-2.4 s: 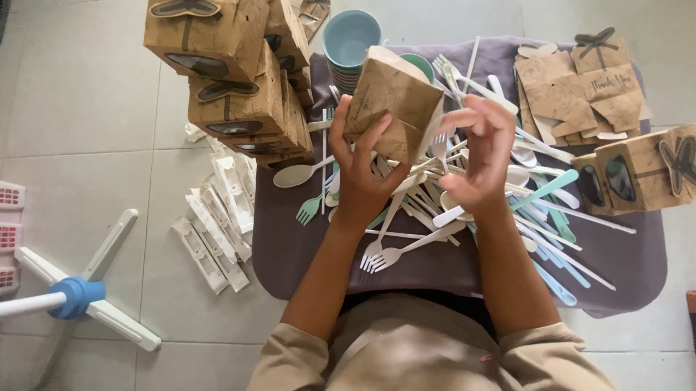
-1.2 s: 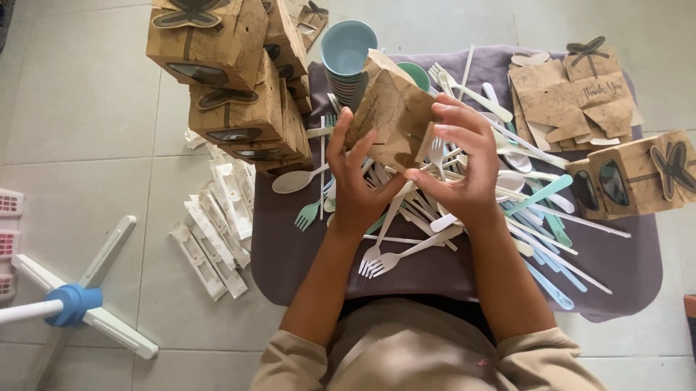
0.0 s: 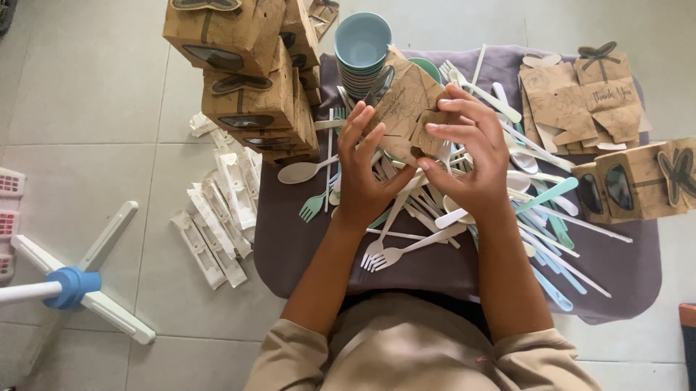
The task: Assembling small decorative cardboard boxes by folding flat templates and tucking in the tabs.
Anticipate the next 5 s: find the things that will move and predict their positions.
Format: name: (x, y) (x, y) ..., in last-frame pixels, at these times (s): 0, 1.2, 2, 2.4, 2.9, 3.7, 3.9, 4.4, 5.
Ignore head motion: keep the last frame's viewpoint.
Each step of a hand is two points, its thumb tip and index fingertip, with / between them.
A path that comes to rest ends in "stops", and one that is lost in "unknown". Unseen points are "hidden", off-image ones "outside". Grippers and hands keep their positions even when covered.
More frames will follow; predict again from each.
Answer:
brown cardboard gift box with bow: (409, 111) (415, 110) (423, 106) (423, 87) (417, 96) (432, 101) (432, 101) (388, 113) (402, 116)
left hand: (423, 157)/(384, 126) (428, 160)/(399, 129) (418, 160)/(380, 124) (409, 148)/(353, 101) (402, 146)/(358, 98) (391, 138)/(374, 117) (377, 138)/(377, 117) (372, 145)/(358, 132) (383, 139)/(362, 124)
right hand: (412, 155)/(426, 124) (411, 152)/(421, 126) (432, 138)/(476, 97) (430, 131)/(467, 99) (432, 132)/(442, 125) (411, 153)/(456, 116) (413, 149)/(454, 102) (433, 125)/(423, 114) (438, 143)/(438, 113)

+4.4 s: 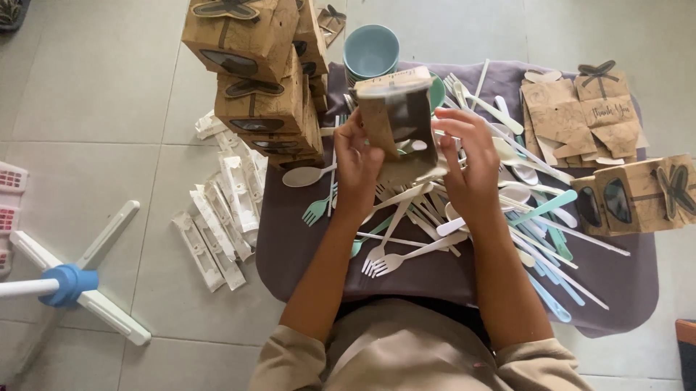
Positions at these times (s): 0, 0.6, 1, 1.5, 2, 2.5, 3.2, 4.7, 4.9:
brown cardboard gift box with bow: (397, 122) (410, 125) (413, 122) (413, 124) (420, 124) (422, 121) (421, 126) (411, 145) (401, 138)
left hand: (380, 152)/(366, 139) (390, 147)/(370, 131) (405, 150)/(376, 129) (414, 156)/(378, 127) (411, 155)/(379, 119) (404, 160)/(378, 120) (365, 150)/(362, 116) (383, 153)/(412, 143) (368, 148)/(403, 143)
right hand: (441, 135)/(432, 124) (445, 153)/(446, 123) (427, 145)/(444, 123) (443, 136)/(451, 130) (464, 135)/(473, 127) (467, 133)/(473, 128) (490, 128)/(483, 125) (449, 141)/(440, 132) (426, 146)/(442, 119)

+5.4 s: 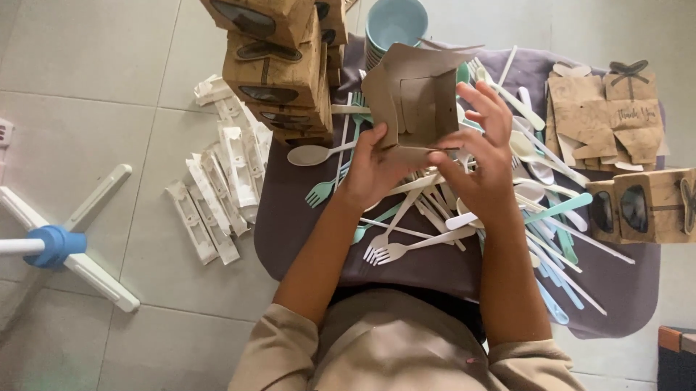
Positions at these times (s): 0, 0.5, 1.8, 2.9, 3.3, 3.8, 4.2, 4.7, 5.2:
brown cardboard gift box with bow: (416, 106) (453, 153) (406, 87) (389, 89) (416, 103) (412, 97) (399, 98) (417, 94) (445, 98)
green plastic cup: (462, 75) (462, 75) (461, 56) (382, 99) (412, 111) (409, 109) hidden hidden hidden
left hand: (375, 127)/(415, 121) (419, 168)/(426, 130) (348, 107)/(396, 103) (369, 143)/(360, 95) (373, 118)/(386, 102) (350, 121)/(392, 110) (386, 119)/(374, 91) (392, 123)/(389, 90) (411, 135)/(398, 83)
right hand: (424, 150)/(437, 148) (485, 126)/(491, 125) (442, 98)/(449, 85) (465, 127)/(467, 80) (416, 148)/(419, 101) (439, 138)/(431, 105) (458, 134)/(443, 99) (446, 129)/(435, 112) (476, 126)/(521, 70)

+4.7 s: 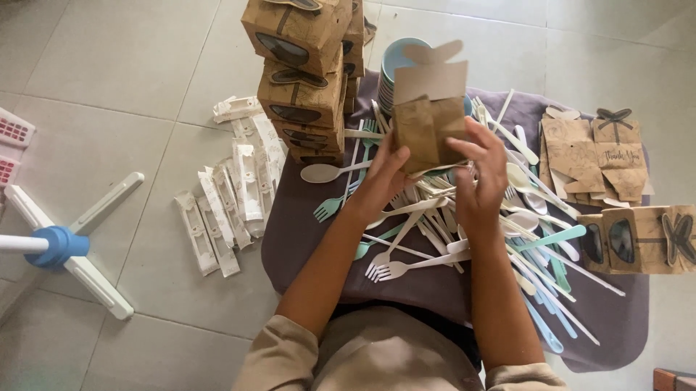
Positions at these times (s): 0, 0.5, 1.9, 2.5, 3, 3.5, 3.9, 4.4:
brown cardboard gift box with bow: (431, 125) (456, 131) (439, 153) (437, 152) (440, 150) (436, 154) stops
left hand: (406, 149)/(402, 120) (423, 161)/(412, 115) (427, 158)/(414, 132) (418, 157)/(412, 148) (417, 155)/(408, 148) (427, 163)/(419, 152) (417, 153)/(415, 143) (412, 148)/(412, 138)
right hand: (456, 157)/(447, 141) (483, 157)/(525, 111) (463, 149)/(479, 136) (462, 145)/(463, 140) (453, 155)/(460, 140) (442, 158)/(449, 151) (472, 156)/(471, 154) (481, 157)/(478, 157)

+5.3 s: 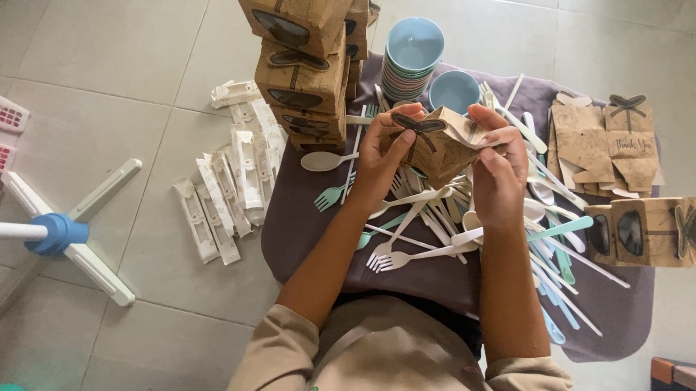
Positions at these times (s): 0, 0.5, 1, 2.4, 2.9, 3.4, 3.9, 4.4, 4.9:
left hand: (412, 137)/(411, 131) (412, 135)/(411, 129) (410, 134)/(410, 130) (404, 132)/(409, 129) (402, 128)/(405, 122) (419, 143)/(416, 129) (441, 163)/(428, 146) (424, 142)/(412, 144) (420, 139)/(409, 140)
right hand: (482, 152)/(484, 149) (483, 152)/(485, 150) (477, 153)/(479, 151) (451, 150)/(459, 148) (445, 151)/(452, 148) (444, 151)/(445, 143) (449, 149)/(452, 142) stops

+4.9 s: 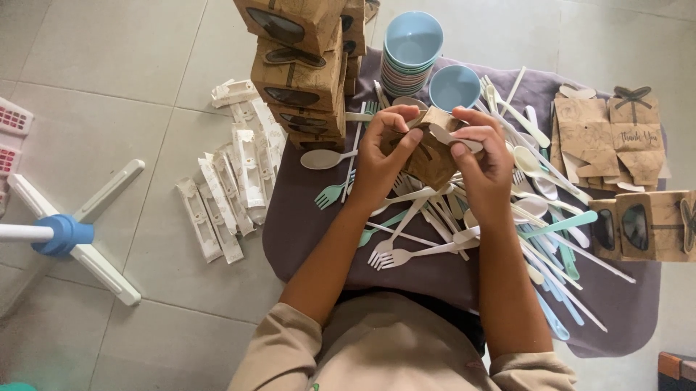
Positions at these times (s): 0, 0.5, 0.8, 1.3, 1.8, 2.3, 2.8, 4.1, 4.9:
brown cardboard gift box with bow: (432, 148) (443, 146) (454, 138) (453, 134) (445, 125) (441, 125) (442, 132) (438, 124) (435, 120)
left hand: (419, 133)/(407, 133) (430, 146)/(406, 115) (435, 156)/(418, 106) (434, 160)/(429, 107) (416, 134)/(417, 96) (410, 129)/(412, 98) (418, 135)/(420, 106) (428, 143)/(422, 136) (427, 142)/(416, 140)
right hand: (451, 144)/(451, 139) (458, 139)/(464, 138) (488, 129)/(492, 134) (508, 132)/(489, 123) (494, 134)/(484, 121) (472, 137)/(481, 116) (468, 135)/(477, 131) (450, 147)/(462, 153) (442, 146)/(461, 151)

